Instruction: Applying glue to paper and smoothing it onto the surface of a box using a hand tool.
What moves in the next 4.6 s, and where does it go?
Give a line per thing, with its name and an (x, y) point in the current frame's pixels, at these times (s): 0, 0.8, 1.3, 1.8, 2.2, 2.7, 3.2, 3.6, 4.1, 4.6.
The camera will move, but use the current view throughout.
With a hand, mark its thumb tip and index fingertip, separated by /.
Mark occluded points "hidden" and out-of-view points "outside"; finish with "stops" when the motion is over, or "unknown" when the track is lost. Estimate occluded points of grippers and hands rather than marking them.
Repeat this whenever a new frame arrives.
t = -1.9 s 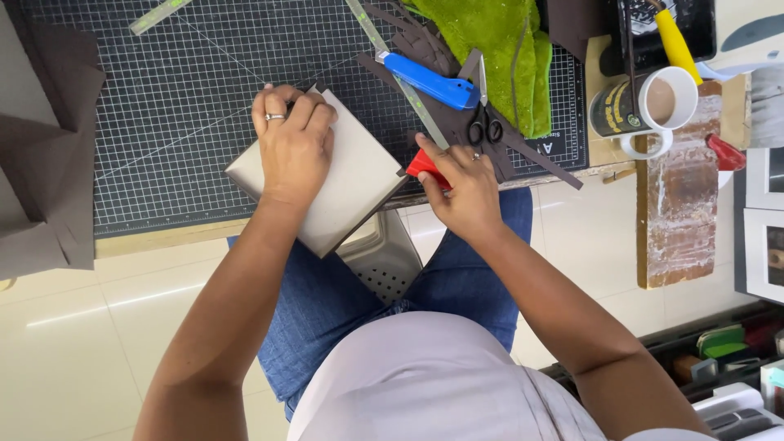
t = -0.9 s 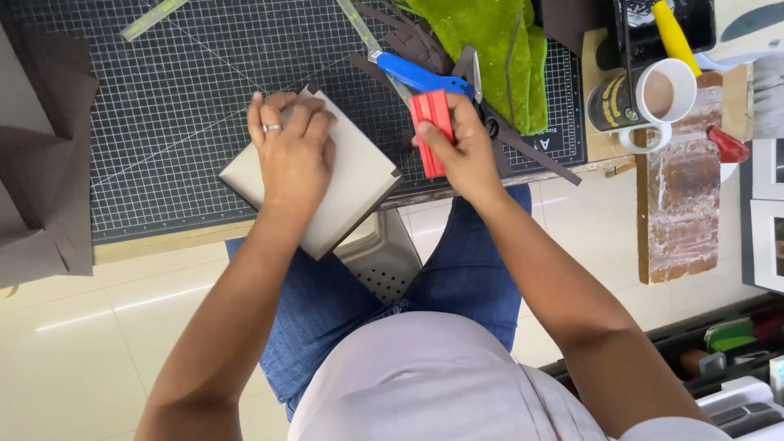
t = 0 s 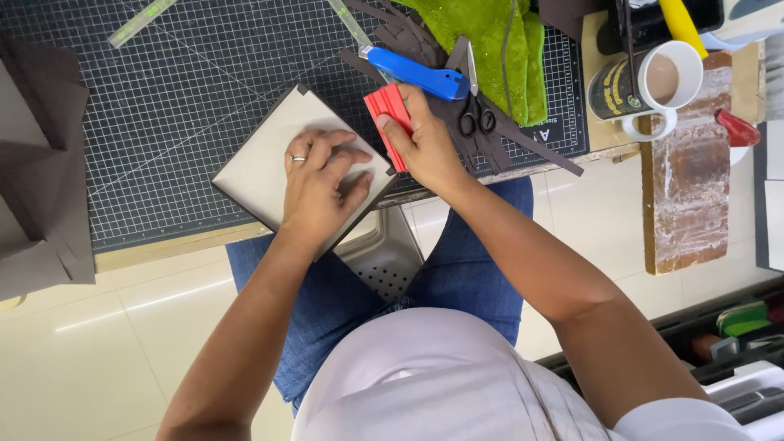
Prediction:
cardboard box with brown paper covering: (294, 165) (295, 167) (295, 168) (295, 166) (295, 166) (310, 165) (326, 141) stops
red plastic squeegee: (391, 124) (388, 112) (397, 168) (496, 24) (506, 63) (461, 147) (393, 158) (404, 71) (388, 74) (392, 194)
left hand: (369, 177)/(366, 161) (368, 175)/(366, 163) (352, 179)/(362, 174) (387, 100)/(412, 73) (431, 50)/(438, 49) (370, 210)/(380, 152) (361, 128)/(363, 105) (360, 131)/(361, 112) stops
right hand: (383, 114)/(387, 99) (382, 108)/(386, 87) (412, 162)/(395, 160) (514, 41)/(504, 8) (523, 75)/(507, 56) (464, 153)/(464, 122) (399, 175)/(398, 155) (414, 95)/(410, 72) (400, 96)/(392, 75) (404, 207)/(393, 197)

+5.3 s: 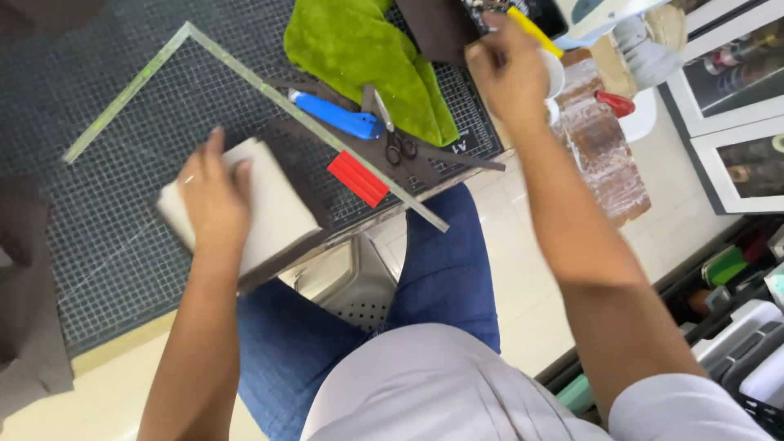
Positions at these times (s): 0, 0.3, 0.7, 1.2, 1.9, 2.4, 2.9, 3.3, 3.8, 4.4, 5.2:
cardboard box with brown paper covering: (249, 211) (225, 229) (223, 221) (224, 222) (222, 222) (223, 223) (223, 223) (229, 220) (253, 218) stops
small glue roller with yellow handle: (524, 23) (517, 13) outside outside outside outside outside outside (343, 195) (290, 180) (267, 147)
left hand: (246, 164)/(218, 130) (279, 187)/(244, 147) (302, 181)/(270, 139) (299, 178)/(275, 135) (296, 182)/(276, 136) (296, 182)/(276, 137) (295, 182)/(275, 137) (299, 179)/(279, 135) (263, 137)/(201, 77) (182, 91)/(216, 91) (151, 94)/(195, 94)
right hand: (474, 52)/(482, 22) (524, 26)/(531, 11) (532, 8)/outside outside outside outside outside outside (369, 220)/(351, 199) (309, 201)/(296, 179) (288, 170)/(273, 141)

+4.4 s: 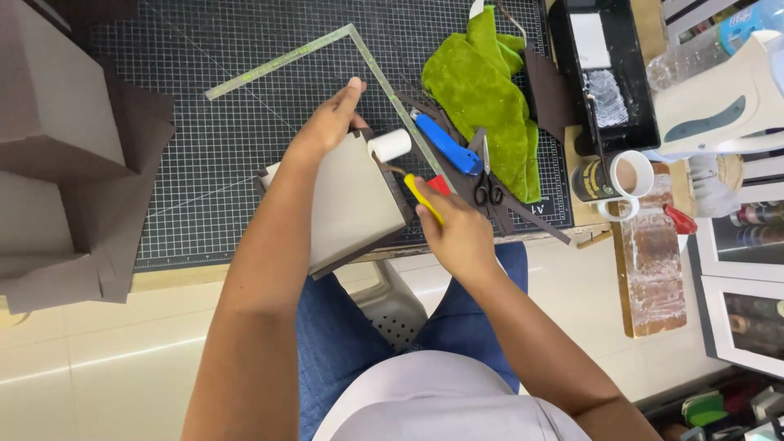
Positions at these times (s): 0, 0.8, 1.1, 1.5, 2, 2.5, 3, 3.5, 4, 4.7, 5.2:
cardboard box with brown paper covering: (341, 202) (337, 202) (334, 202) (333, 203) (337, 200) (342, 198) (346, 196) (347, 197) (355, 195) (361, 195) (366, 194)
small glue roller with yellow handle: (413, 184) (404, 149) (399, 147) (396, 167) (445, 226) (456, 233) (460, 242) (455, 234) (469, 229) (428, 179) (462, 213)
left hand: (352, 78)/(364, 86) (338, 72)/(346, 82) (337, 72)/(345, 80) (339, 73)/(349, 82) (343, 75)/(363, 78) (347, 76)/(366, 77) (352, 77)/(365, 77) (347, 76)/(365, 70) (355, 72)/(373, 69) (347, 74)/(367, 68) (348, 73)/(369, 67)
right hand: (421, 208)/(416, 184) (414, 175)/(410, 145) (411, 174)/(406, 146) (410, 193)/(404, 165) (460, 257)/(454, 226) (470, 266)/(465, 234) (477, 271)/(466, 241) (469, 266)/(462, 234) (480, 263)/(477, 233) (436, 213)/(433, 183) (467, 246)/(464, 214)

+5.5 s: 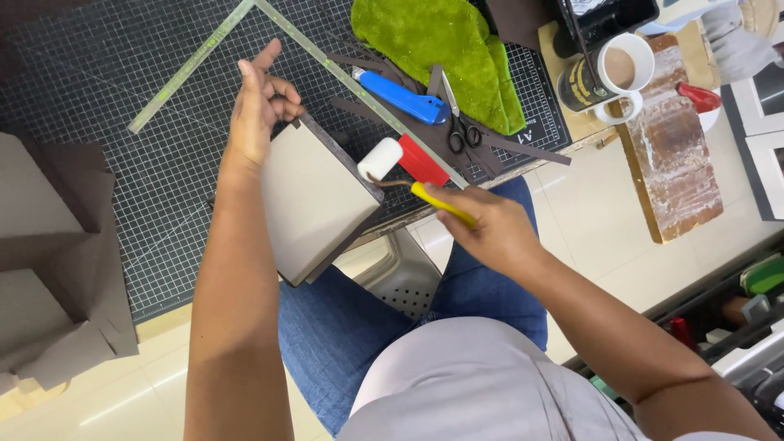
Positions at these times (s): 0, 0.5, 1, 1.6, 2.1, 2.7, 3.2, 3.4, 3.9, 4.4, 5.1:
cardboard box with brown paper covering: (309, 201) (320, 197) (336, 221) (317, 230) (298, 205) (317, 194) (317, 194) (317, 194) (293, 212) (319, 189) (319, 190)
red plastic squeegee: (420, 163) (420, 163) (420, 163) (420, 163) (420, 163) (420, 163) (412, 155) (410, 146) (349, 113) (334, 107) (308, 113)
small glue roller with yellow handle: (419, 190) (569, 70) (601, 39) (631, 10) stops
left hand: (241, 68)/(279, 44) (247, 63)/(282, 39) (369, 151)/(376, 95) (376, 177)/(387, 123) (358, 152)/(389, 109) (388, 57)/(415, 1) (375, 64)/(361, 15) (282, 175)/(262, 136) (315, 256)/(312, 205) (364, 252)/(361, 184) (361, 249)/(345, 203)
right hand: (445, 216)/(428, 187) (573, 107)/(585, 66) unknown

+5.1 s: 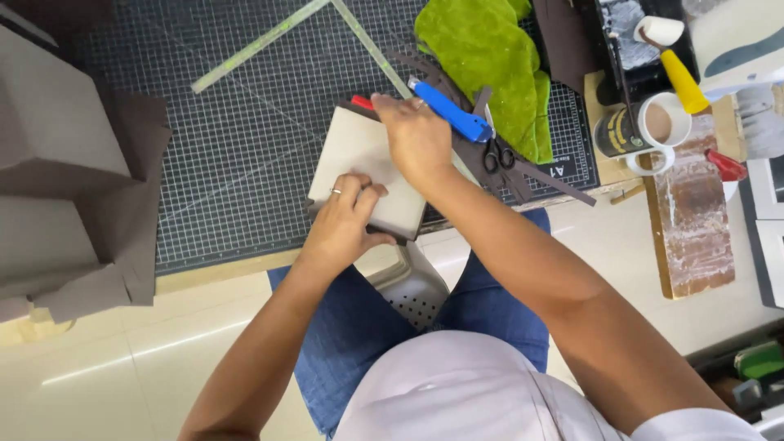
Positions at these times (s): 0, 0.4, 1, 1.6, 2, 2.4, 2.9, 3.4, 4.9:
cardboard box with brown paper covering: (370, 172) (364, 169) (365, 176) (356, 190) (356, 187) (361, 180) (361, 177) (367, 168) (370, 162)
red plastic squeegee: (365, 103) (350, 99) (405, 120) (404, 173) (400, 190) (409, 181) (419, 199) (422, 175) (399, 119)
left hand: (387, 242)/(383, 194) (385, 240)/(377, 199) (365, 243)/(358, 191) (377, 195)/(355, 169) (376, 195)/(354, 170) (372, 194)/(355, 161) (378, 164)/(363, 144) (382, 150)/(368, 132) (382, 153)/(371, 130)
right hand: (388, 119)/(372, 108) (382, 119)/(362, 107) (419, 135)/(417, 129) (428, 184)/(410, 174) (426, 187)/(407, 184) (432, 180)/(416, 175) (428, 197)/(412, 175) (432, 181)/(419, 167) (411, 120)/(400, 112)

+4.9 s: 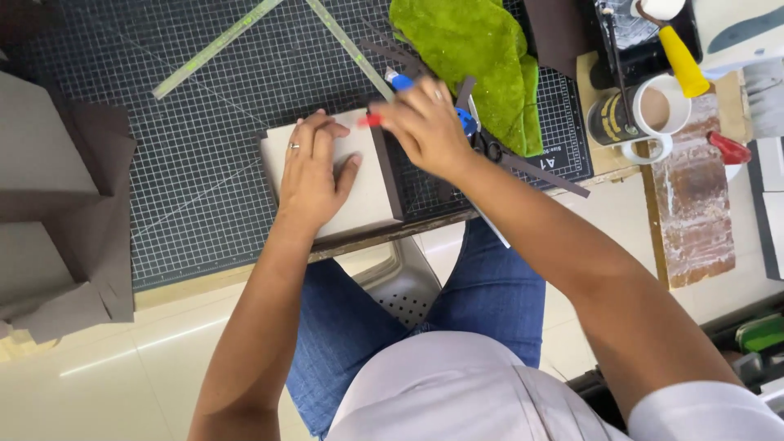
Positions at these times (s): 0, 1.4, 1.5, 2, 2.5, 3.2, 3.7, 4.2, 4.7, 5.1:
red plastic squeegee: (370, 120) (374, 105) (380, 134) (388, 153) (400, 220) (399, 212) (386, 165) (384, 135) (381, 132) (381, 114)
right hand: (385, 119)/(373, 110) (385, 113)/(376, 100) (392, 139)/(383, 128) (397, 156)/(390, 141) (413, 216)/(402, 207) (411, 205)/(399, 201) (396, 168)/(390, 157) (396, 137)/(391, 128) (398, 128)/(387, 120) (395, 114)/(386, 102)

